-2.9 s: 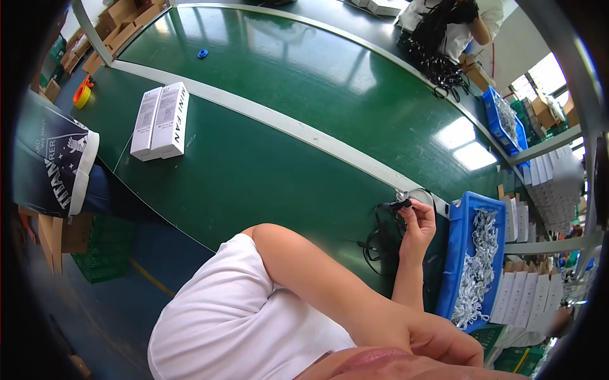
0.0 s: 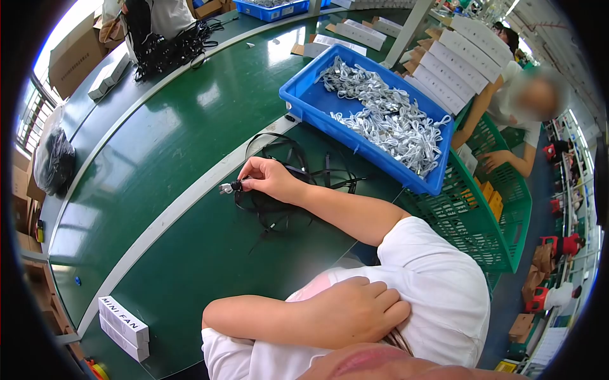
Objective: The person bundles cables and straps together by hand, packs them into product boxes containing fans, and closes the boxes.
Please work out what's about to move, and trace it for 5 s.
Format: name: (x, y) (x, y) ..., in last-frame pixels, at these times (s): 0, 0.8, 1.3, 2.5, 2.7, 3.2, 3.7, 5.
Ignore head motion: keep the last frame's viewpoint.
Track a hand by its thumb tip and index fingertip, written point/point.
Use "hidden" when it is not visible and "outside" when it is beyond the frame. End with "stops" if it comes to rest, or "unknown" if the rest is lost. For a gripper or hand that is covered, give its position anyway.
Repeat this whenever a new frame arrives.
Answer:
white cable bundled with black strap: (231, 187) (231, 187) (232, 187) (231, 188) (232, 189) (232, 189) (232, 189) (373, 122)
white mini fan box: (331, 47) (331, 47) (331, 47) (331, 47) (331, 47) (331, 47) (331, 47) (279, 64)
left hand: (391, 316)/(390, 313) (392, 299)/(392, 300) (393, 295)/(392, 298) (396, 300)/(397, 298) (395, 298)/(396, 296) (394, 294)/(394, 296) (396, 294)/(394, 296) (254, 81)/(253, 78)
right hand: (245, 185)/(243, 181) (246, 185)/(244, 181) (247, 186)/(245, 183) (247, 186)/(245, 180) (246, 187)/(243, 182) (246, 187)/(244, 183) (246, 187)/(243, 182) (383, 122)/(384, 115)

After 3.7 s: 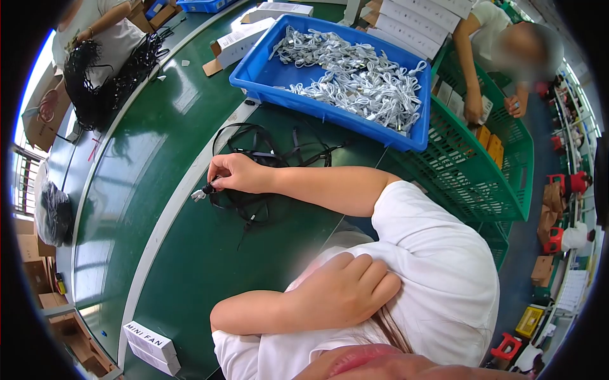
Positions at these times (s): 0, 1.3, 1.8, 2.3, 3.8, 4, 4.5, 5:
white cable bundled with black strap: (204, 192) (331, 85) (284, 103) (131, 289) hidden hidden hidden hidden
white mini fan box: (239, 43) (225, 52) (131, 205) (151, 314) (161, 272) (161, 265) (161, 258) (159, 253)
left hand: (383, 277)/(380, 281) (207, 77)/(206, 73) (125, 179)/(124, 167) (129, 285)/(106, 277) (158, 278)/(141, 264) (166, 277)/(145, 258) (183, 262)/(143, 258) (179, 254)/(132, 264)
right hand: (216, 186)/(213, 182) (341, 83)/(342, 75) (296, 105)/(297, 93) (139, 294)/(123, 294) (179, 261)/(152, 261) (183, 256)/(146, 247) (173, 261)/(153, 267) (160, 256)/(145, 261)

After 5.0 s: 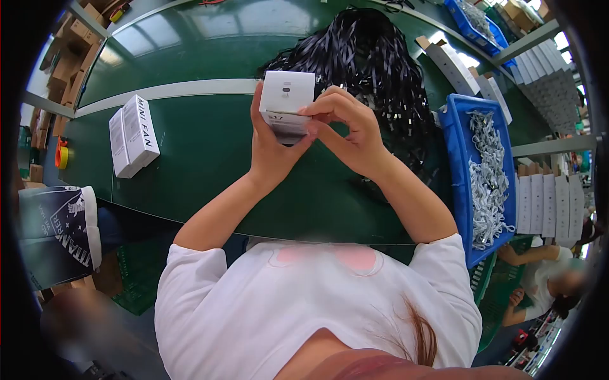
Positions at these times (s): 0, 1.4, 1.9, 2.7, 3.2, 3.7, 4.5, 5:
white mini fan box: (287, 104) (145, 137) stops
large bunch of black straps: (366, 66) hidden hidden (438, 212) (409, 175) (404, 174) (408, 179) (408, 179)
black strap: hidden hidden hidden hidden hidden hidden (460, 111) (481, 116)

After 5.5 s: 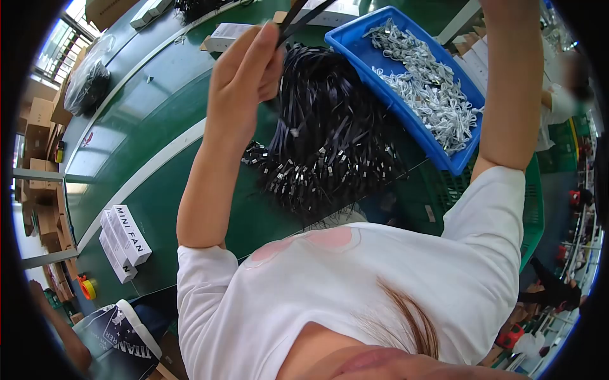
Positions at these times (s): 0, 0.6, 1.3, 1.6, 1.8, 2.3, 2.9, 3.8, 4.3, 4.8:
white mini fan box: (228, 38) (228, 38) (228, 38) (228, 38) (228, 38) (228, 38) (190, 66) (119, 140) (144, 188) (145, 198)
white mini fan box: (322, 11) (322, 11) (322, 11) (322, 11) (322, 11) (322, 11) (322, 11) (126, 125) (162, 159) (162, 159)
black strap: (290, 24) (252, 164) (288, 128) (260, 144) (271, 196) (249, 148) (309, 4) (158, 89) (168, 108) (131, 198)
coiled white cable: hidden (407, 61) (277, 118) (257, 143) (281, 208) (244, 156) (309, 6) (157, 89) (167, 105) (130, 193)
left hand: (259, 48)/(268, 63) (250, 145)/(243, 157) (278, 132)/(281, 117) (258, 147)/(254, 143) (260, 166)/(252, 165) (244, 138)/(248, 144) (213, 48)/(204, 40) (159, 139)/(126, 146) (127, 207)/(109, 196) (133, 188)/(132, 182)
right hand: outside (404, 67)/(403, 63) (288, 119)/(283, 98) (277, 137)/(268, 136) (263, 167)/(255, 160) (253, 131)/(251, 134) (308, 3)/(312, 4) (164, 88)/(166, 84) (177, 111)/(174, 102) (135, 184)/(127, 184)

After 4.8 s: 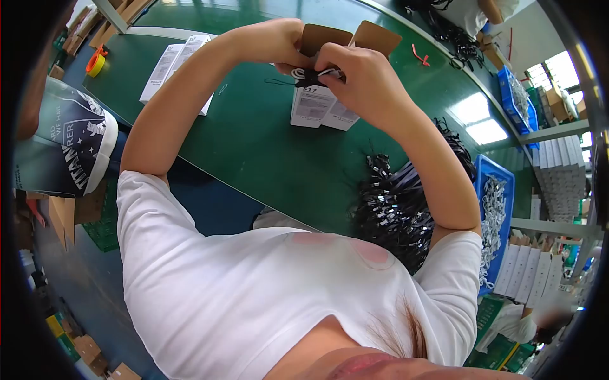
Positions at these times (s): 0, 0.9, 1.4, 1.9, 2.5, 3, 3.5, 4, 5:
white mini fan box: (311, 93) (293, 108) (297, 113) (295, 109) (210, 77) (203, 73) stops
black strap: hidden hidden hidden hidden (462, 148) (475, 161) (528, 162) (540, 190) (447, 193)
left hand: (303, 70)/(305, 64) (295, 81)/(299, 65) (298, 121)/(306, 96) (302, 140)/(279, 87) (212, 85)/(212, 54) (237, 65)/(236, 36) (325, 67)/(331, 31) (538, 171)/(548, 140) (449, 194)/(436, 191)
right hand: (331, 79)/(325, 67) (322, 127)/(321, 106) (322, 130)/(325, 97) (322, 129)/(319, 115) (467, 148)/(466, 141) (478, 163)/(478, 160) (553, 142)/(551, 138) (591, 168)/(592, 144) (485, 201)/(482, 206)

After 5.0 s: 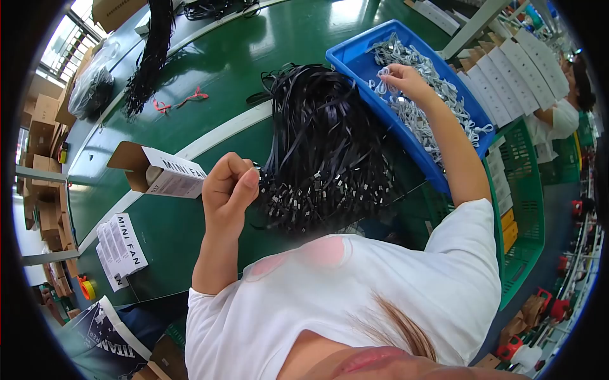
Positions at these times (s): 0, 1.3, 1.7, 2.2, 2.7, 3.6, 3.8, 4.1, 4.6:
black strap: (255, 175) (212, 195) (235, 218) (252, 208) (158, 203) (153, 180) hidden hidden hidden
coiled white cable: (383, 81) (224, 195) (249, 230) (255, 209) (155, 201) (156, 177) hidden hidden hidden
left hand: (256, 175)/(241, 189) (223, 192)/(205, 178) (220, 203)/(224, 205) (237, 212)/(238, 218) (161, 212)/(150, 203) (146, 181)/(149, 171) (141, 175)/(146, 163) (131, 174)/(140, 155) (154, 191)/(145, 173)
right hand: (381, 77)/(386, 83) (236, 199)/(212, 174) (254, 203)/(239, 206) (261, 215)/(254, 216) (169, 204)/(152, 194) (168, 173)/(157, 179) (172, 179)/(157, 182) (166, 182)/(144, 179) (180, 180)/(157, 169)

